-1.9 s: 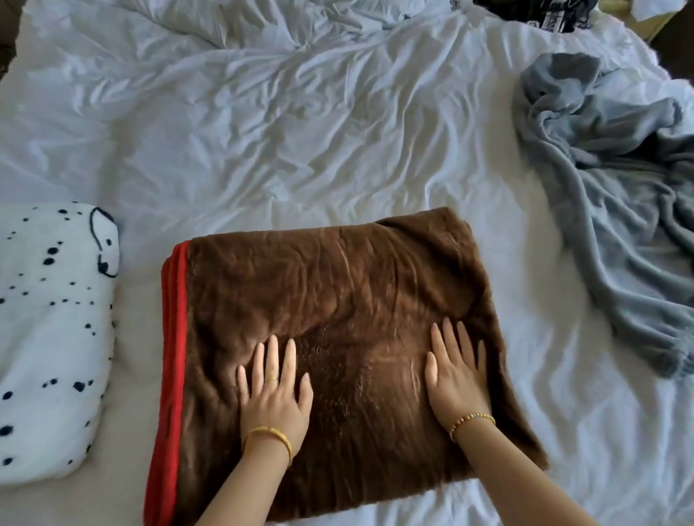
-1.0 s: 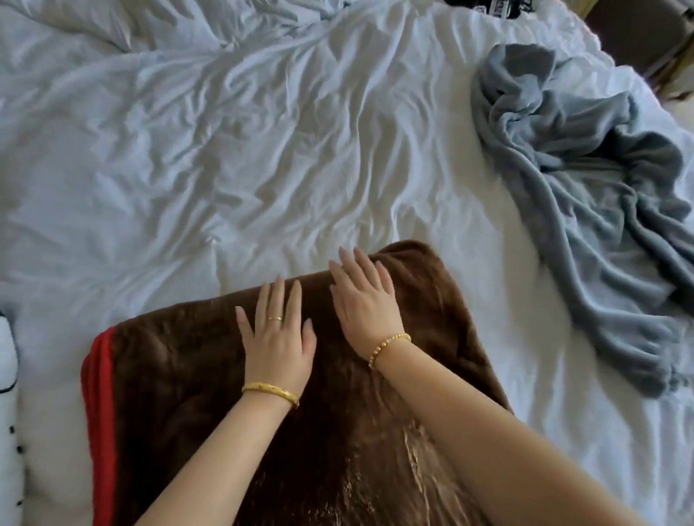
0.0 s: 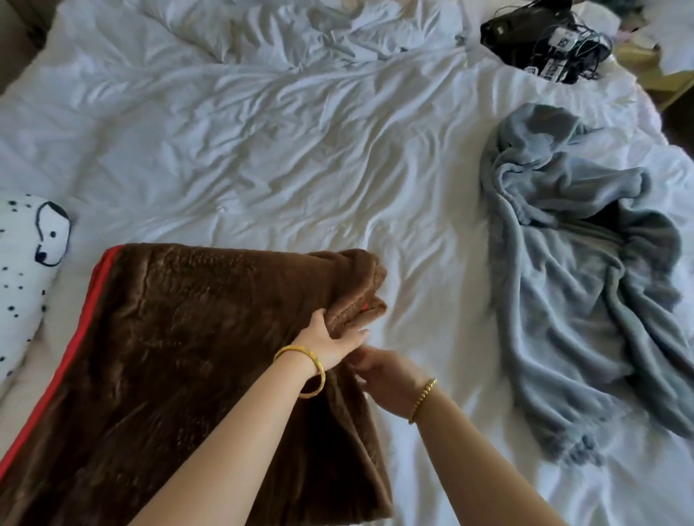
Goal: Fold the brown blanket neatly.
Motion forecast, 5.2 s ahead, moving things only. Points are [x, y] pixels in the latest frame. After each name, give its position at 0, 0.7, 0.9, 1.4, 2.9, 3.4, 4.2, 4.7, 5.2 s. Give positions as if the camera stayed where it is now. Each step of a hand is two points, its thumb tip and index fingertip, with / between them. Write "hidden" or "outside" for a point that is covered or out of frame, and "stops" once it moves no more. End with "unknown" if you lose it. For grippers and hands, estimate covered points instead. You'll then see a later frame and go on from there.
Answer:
brown blanket with red trim: [206, 380] [192, 378] [196, 378] [204, 368] [207, 374] [137, 364] [142, 362] [129, 367] [154, 371]
left hand: [363, 326]/[326, 309] [302, 310]/[305, 316] [292, 307]/[298, 335] [340, 305]/[330, 303] [214, 290]/[218, 273] [93, 316]/[87, 281] [63, 412]/[67, 388] [21, 411]/[42, 409] [53, 456]/[45, 448]
right hand: [355, 370]/[327, 347] [325, 282]/[329, 280] [349, 307]/[355, 285] [363, 304]/[361, 314] [266, 279]/[244, 269] [15, 371]/[52, 329] [115, 371]/[108, 353] outside/[192, 465] [206, 510]/[206, 471]

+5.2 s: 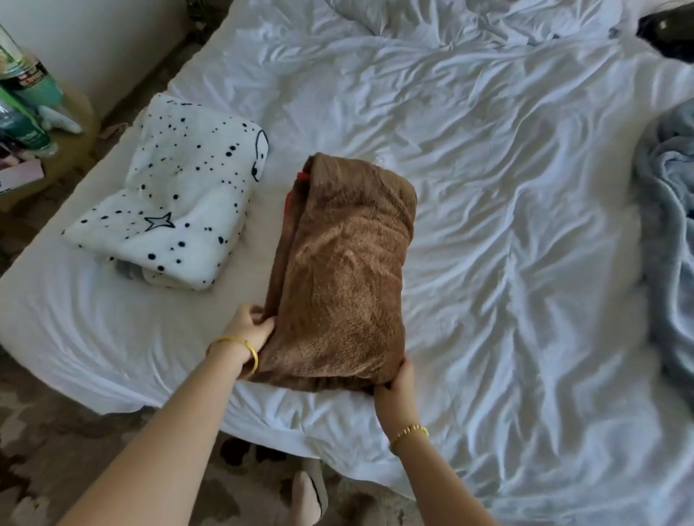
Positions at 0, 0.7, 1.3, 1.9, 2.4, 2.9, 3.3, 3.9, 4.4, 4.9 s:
brown blanket with red trim: [342, 271] [339, 268] [335, 274] [333, 273] [335, 280] [331, 255] [177, 60] [149, 155] [169, 176] [169, 176]
left hand: [278, 312]/[261, 309] [307, 229]/[307, 218] [335, 204]/[333, 182] [333, 274]/[330, 249] [298, 279]/[260, 288] [298, 215]/[297, 208] outside/[133, 21] [121, 118]/[139, 102] [155, 172]/[153, 155] [195, 132]/[199, 113]
right hand: [383, 383]/[385, 353] [386, 249]/[387, 223] [351, 205]/[364, 184] [341, 271]/[352, 250] [372, 278]/[385, 297] [385, 226]/[363, 252] [201, 2]/[223, 53] [160, 161]/[190, 143] [200, 166]/[228, 148] [211, 130]/[225, 112]

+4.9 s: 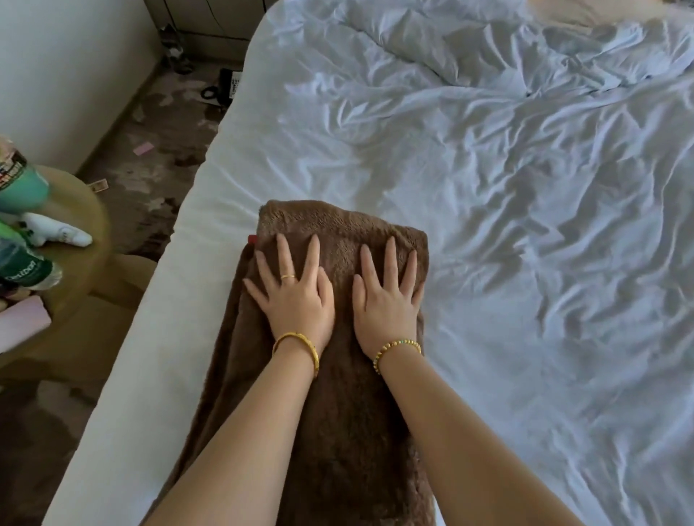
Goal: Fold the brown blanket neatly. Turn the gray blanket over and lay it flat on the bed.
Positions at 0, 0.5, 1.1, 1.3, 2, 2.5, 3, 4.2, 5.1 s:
left hand: [323, 275]/[319, 243] [310, 296]/[294, 270] outside outside outside outside outside outside outside
right hand: [355, 276]/[364, 242] [383, 322]/[407, 297] outside outside outside outside outside unknown

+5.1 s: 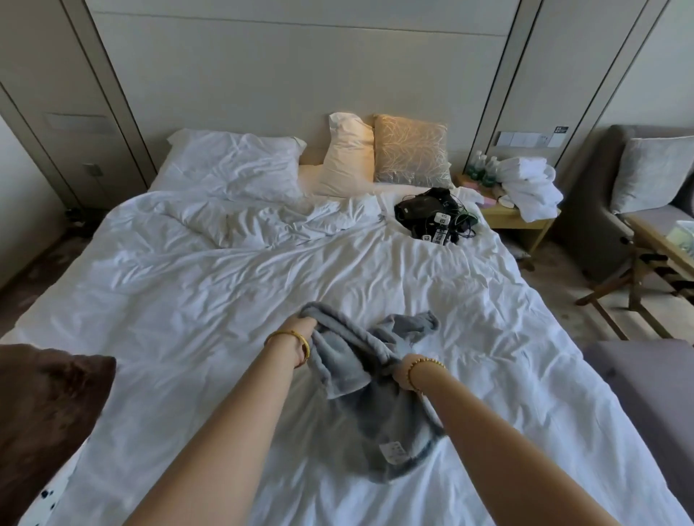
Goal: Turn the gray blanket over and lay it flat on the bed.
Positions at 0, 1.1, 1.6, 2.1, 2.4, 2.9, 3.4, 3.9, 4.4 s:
gray fleece blanket: [374, 385] [319, 331] [312, 236] [275, 383] [275, 380] [272, 390] [285, 365] [291, 376] [289, 360]
left hand: [316, 319]/[326, 318] [258, 396]/[249, 404] [214, 252]/[204, 224] [206, 475]/[207, 489] [178, 489]/[185, 494] [169, 470]/[175, 460] [271, 398]/[253, 396] [263, 399]/[261, 397] [283, 370]/[291, 374]
right hand: [392, 377]/[393, 371] [380, 404]/[376, 422] unknown

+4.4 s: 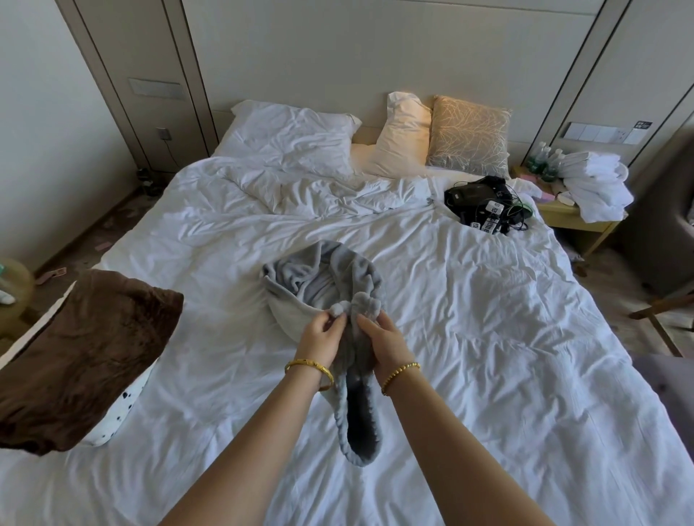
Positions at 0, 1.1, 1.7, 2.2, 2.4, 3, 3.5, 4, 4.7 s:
gray fleece blanket: [338, 314] [335, 307] [333, 305] [363, 265] [324, 200] [322, 340] [354, 149] [340, 347] [358, 296]
left hand: [344, 311]/[350, 316] [347, 293]/[354, 309] [279, 294]/[284, 289] [312, 209]/[309, 202] [246, 277]/[239, 271] [270, 351]/[277, 352] [280, 250]/[249, 237] [288, 396]/[275, 398] [280, 385]/[275, 390]
right hand: [357, 319]/[350, 317] [354, 314]/[355, 288] [421, 387]/[409, 384] [447, 227]/[442, 217] [402, 249]/[395, 231] [385, 351]/[381, 350] [405, 243]/[409, 224] [414, 416]/[405, 433] [434, 427]/[440, 426]

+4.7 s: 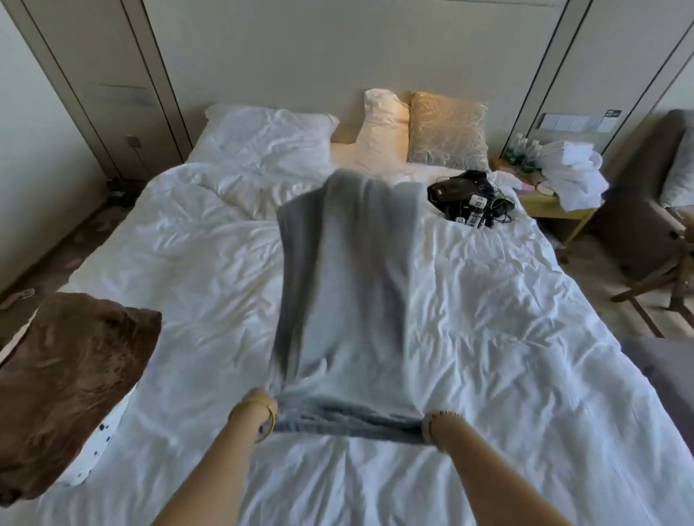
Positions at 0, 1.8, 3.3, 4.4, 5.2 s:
gray fleece blanket: [347, 304] [377, 468] [362, 378] [364, 364] [352, 354]
left hand: [270, 406]/[265, 410] outside [292, 377]/[288, 386] [341, 323]/[350, 334] [300, 276]/[307, 286]
right hand: [435, 437]/[441, 434] outside [306, 411]/[308, 416] [362, 337]/[367, 321] [372, 275]/[369, 291]

